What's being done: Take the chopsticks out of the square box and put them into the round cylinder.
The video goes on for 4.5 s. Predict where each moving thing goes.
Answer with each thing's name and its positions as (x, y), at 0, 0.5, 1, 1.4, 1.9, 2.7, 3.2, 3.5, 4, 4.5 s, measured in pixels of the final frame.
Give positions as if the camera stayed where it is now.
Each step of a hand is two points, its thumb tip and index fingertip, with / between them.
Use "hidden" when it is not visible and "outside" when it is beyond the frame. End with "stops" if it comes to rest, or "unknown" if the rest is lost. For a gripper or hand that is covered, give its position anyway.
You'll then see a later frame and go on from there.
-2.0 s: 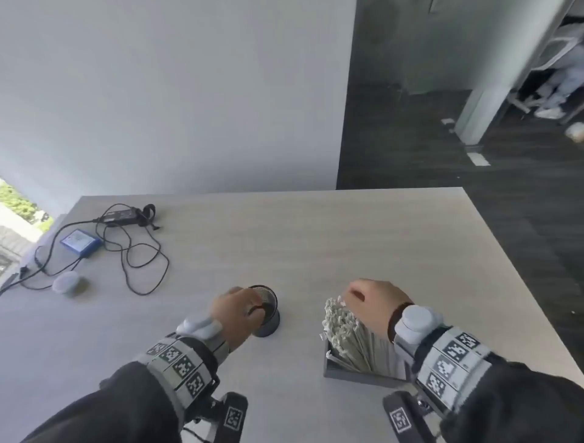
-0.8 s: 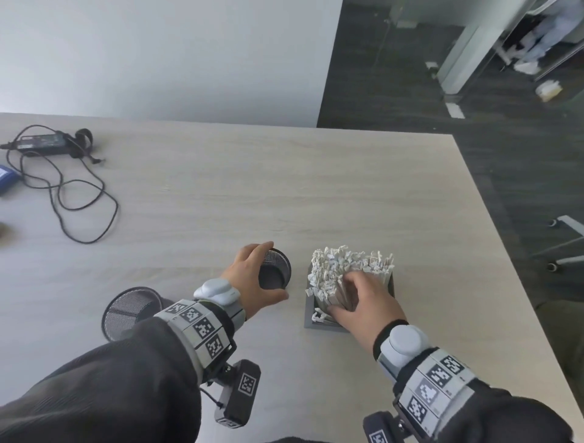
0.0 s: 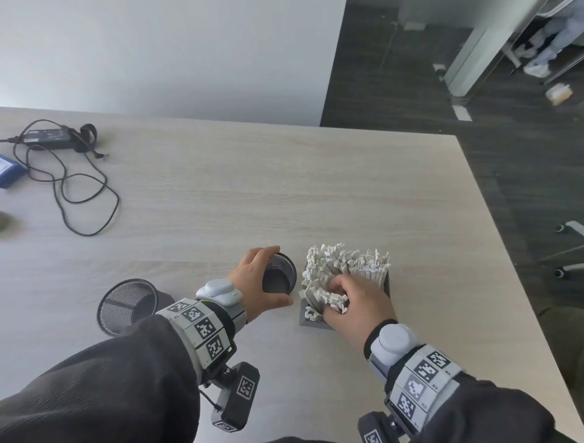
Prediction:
black mesh cylinder cup: (278, 275) (278, 275) (275, 276) (273, 276) (269, 276) (267, 286) stops
bundle of paper-wrapped chopsticks: (333, 300) (364, 287) (383, 274) (393, 265) (328, 254) (333, 237) (355, 239) (341, 247) (342, 253) (340, 253)
left hand: (292, 299)/(277, 245) (293, 299)/(278, 246) (291, 301)/(276, 247) (292, 301)/(276, 247) (288, 304)/(277, 250) (284, 272)/(286, 272) (240, 220)/(266, 227) (247, 236)/(268, 253) (272, 256)/(279, 265) (291, 315)/(285, 273)
right hand: (325, 310)/(327, 296) (347, 288)/(344, 285) (382, 250)/(375, 261) (399, 231)/(395, 247) (335, 219)/(330, 234) (352, 207)/(344, 220) (378, 213)/(370, 223) (358, 216)/(350, 229) (360, 222)/(352, 234) (359, 223)/(349, 235)

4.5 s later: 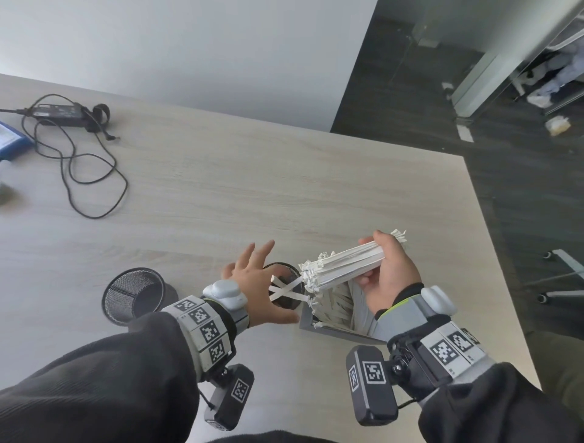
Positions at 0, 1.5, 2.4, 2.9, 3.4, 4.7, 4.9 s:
bundle of paper-wrapped chopsticks: (351, 262) (278, 279) (275, 280) (276, 279) (276, 279) (279, 273) (280, 274)
bundle of paper-wrapped chopsticks: hidden hidden hidden hidden (328, 302) (379, 285) (357, 285)
left hand: (297, 319)/(293, 276) (265, 276)/(277, 275) (283, 272)/(269, 254) (280, 267)/(272, 258) (282, 269)/(271, 259) (282, 266)/(287, 257) (277, 269)/(288, 240)
right hand: (373, 234)/(364, 246) (263, 269)/(277, 265) (347, 314)/(345, 289) (322, 319)/(336, 294) (321, 320)/(333, 298) (375, 267)/(370, 270) (353, 265)/(351, 274)

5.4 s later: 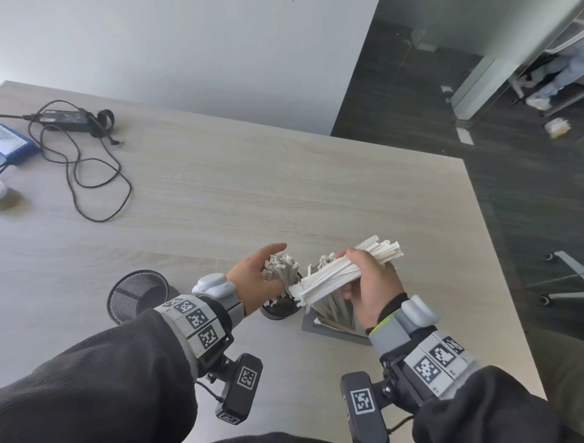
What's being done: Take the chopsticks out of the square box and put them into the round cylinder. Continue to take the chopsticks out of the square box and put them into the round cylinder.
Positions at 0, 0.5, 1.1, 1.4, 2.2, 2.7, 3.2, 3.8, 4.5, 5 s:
gray square box: (345, 311) (345, 311) (345, 311) (345, 311) (345, 311) (345, 311) (345, 311) (345, 311) (362, 305) (389, 301)
bundle of paper-wrapped chopsticks: (345, 272) (295, 285) hidden hidden hidden hidden hidden hidden hidden hidden
bundle of paper-wrapped chopsticks: hidden hidden hidden hidden (325, 322) (356, 312) (366, 274) (277, 287) hidden hidden
single paper-wrapped chopstick: (309, 282) (300, 303) stops
left hand: (279, 280)/(287, 243) (286, 287)/(285, 253) (295, 305)/(281, 254) (296, 337)/(279, 248) (304, 272)/(296, 258) (297, 273)/(291, 259) (282, 272)/(276, 264) (264, 276)/(262, 265) (276, 299)/(275, 249) (267, 279)/(268, 267)
right hand: (347, 253)/(337, 261) (289, 279)/(298, 279) (345, 305)/(343, 300) (323, 328)/(335, 285) (318, 333)/(327, 323) (330, 311)/(348, 327) (371, 244)/(357, 267) (259, 280)/(269, 279) (284, 312)/(284, 283) (301, 299)/(304, 300)

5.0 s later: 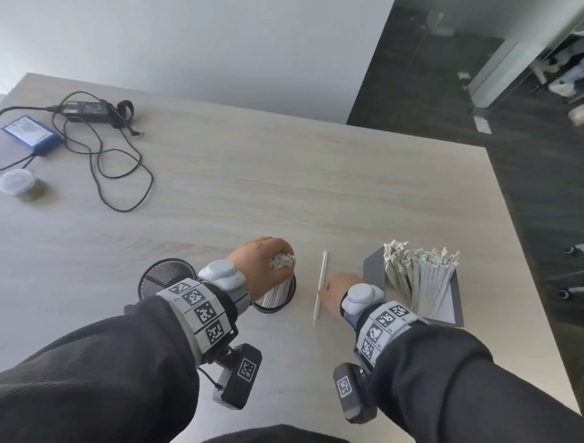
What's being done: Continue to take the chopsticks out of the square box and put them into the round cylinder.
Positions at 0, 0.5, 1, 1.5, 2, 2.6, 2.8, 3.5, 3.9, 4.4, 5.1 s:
black mesh cylinder cup: (274, 292) (274, 292) (274, 292) (274, 292) (274, 292) (274, 292) (274, 292) (274, 292) (274, 292) (274, 292) (331, 288)
single paper-wrapped chopstick: (320, 288) (322, 276) (296, 282) hidden hidden hidden hidden hidden hidden hidden hidden
bundle of paper-wrapped chopsticks: hidden hidden hidden hidden hidden (392, 263) (392, 262) (387, 272) (383, 281) (419, 279) (430, 269)
left hand: (292, 268)/(292, 257) (289, 266)/(289, 258) (291, 264)/(290, 241) (275, 291)/(261, 245) (308, 276)/(295, 257) (342, 272)/(333, 257) (344, 272)/(334, 257) (351, 272)/(335, 262) (345, 271)/(334, 261) (350, 272)/(334, 259) (337, 286)/(330, 254)
right hand: (323, 289)/(325, 290) (318, 286)/(320, 291) (288, 289)/(296, 293) (290, 283)/(278, 264) (384, 278)/(380, 282) (394, 289)/(400, 268) (391, 284)/(396, 262) (386, 289)/(391, 277) (384, 290)/(378, 269) (413, 270)/(412, 284) (432, 253)/(420, 258)

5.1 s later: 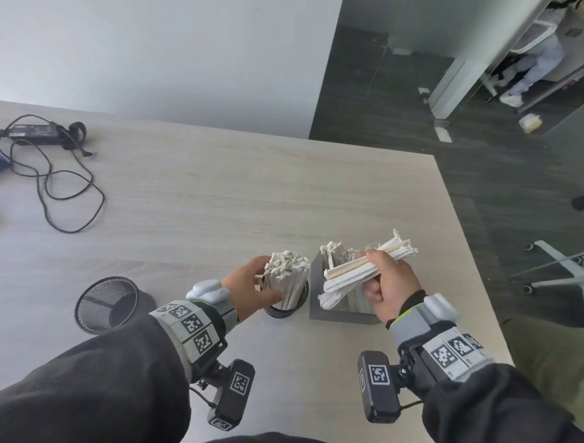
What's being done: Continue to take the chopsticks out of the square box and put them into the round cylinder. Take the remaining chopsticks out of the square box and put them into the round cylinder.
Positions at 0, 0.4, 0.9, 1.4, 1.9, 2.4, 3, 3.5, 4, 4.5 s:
black mesh cylinder cup: (286, 297) (285, 296) (281, 295) (284, 297) (280, 295) (278, 294) (277, 291) (277, 284) (277, 259) (279, 259)
bundle of paper-wrapped chopsticks: (367, 270) (367, 260) (323, 272) (312, 270) (299, 275) hidden hidden hidden hidden hidden
left hand: (283, 293)/(278, 263) (273, 301)/(273, 267) (289, 315)/(277, 260) (293, 300)/(282, 262) (281, 288)/(282, 261) (289, 308)/(283, 256) (290, 308)/(286, 261) (287, 302)/(274, 261) (291, 270)/(270, 236) (179, 280)/(164, 251)
right hand: (367, 255)/(358, 260) (365, 243)/(359, 250) (320, 256)/(324, 267) (295, 282)/(305, 273) (289, 294)/(295, 277) (275, 295)/(280, 253) (279, 305)/(285, 248) (347, 268)/(339, 274) (320, 317)/(331, 312) (322, 313)/(334, 313)

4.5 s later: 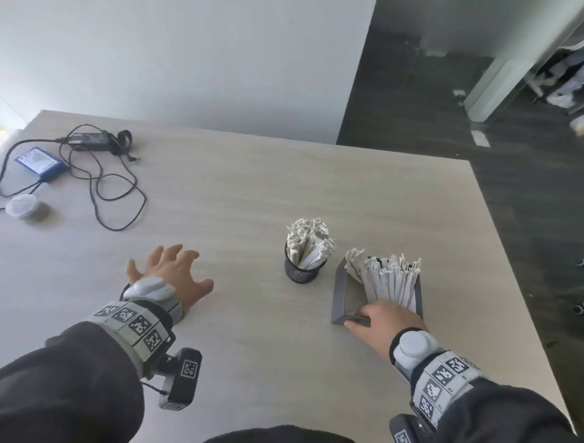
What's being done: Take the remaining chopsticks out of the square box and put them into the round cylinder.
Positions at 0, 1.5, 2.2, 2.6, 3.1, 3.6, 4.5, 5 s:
gray square box: (378, 295) (372, 314) stops
bundle of paper-wrapped chopsticks: (388, 279) (388, 279) (388, 279) (388, 279) (388, 294) (375, 294) (363, 295) (418, 309)
left hand: (210, 278)/(198, 250) (319, 315)/(308, 289) (320, 315)/(310, 288) (320, 315)/(310, 288) (318, 316)/(310, 288) (319, 316)/(310, 289) (319, 315)/(309, 289) (326, 319)/(312, 282)
right hand: (347, 319)/(359, 320) (354, 328)/(344, 328) (352, 328)/(362, 337) (366, 312)/(364, 318) (370, 301)/(386, 276) (357, 312)/(383, 279) (361, 302)/(353, 299) (392, 283)/(398, 292)

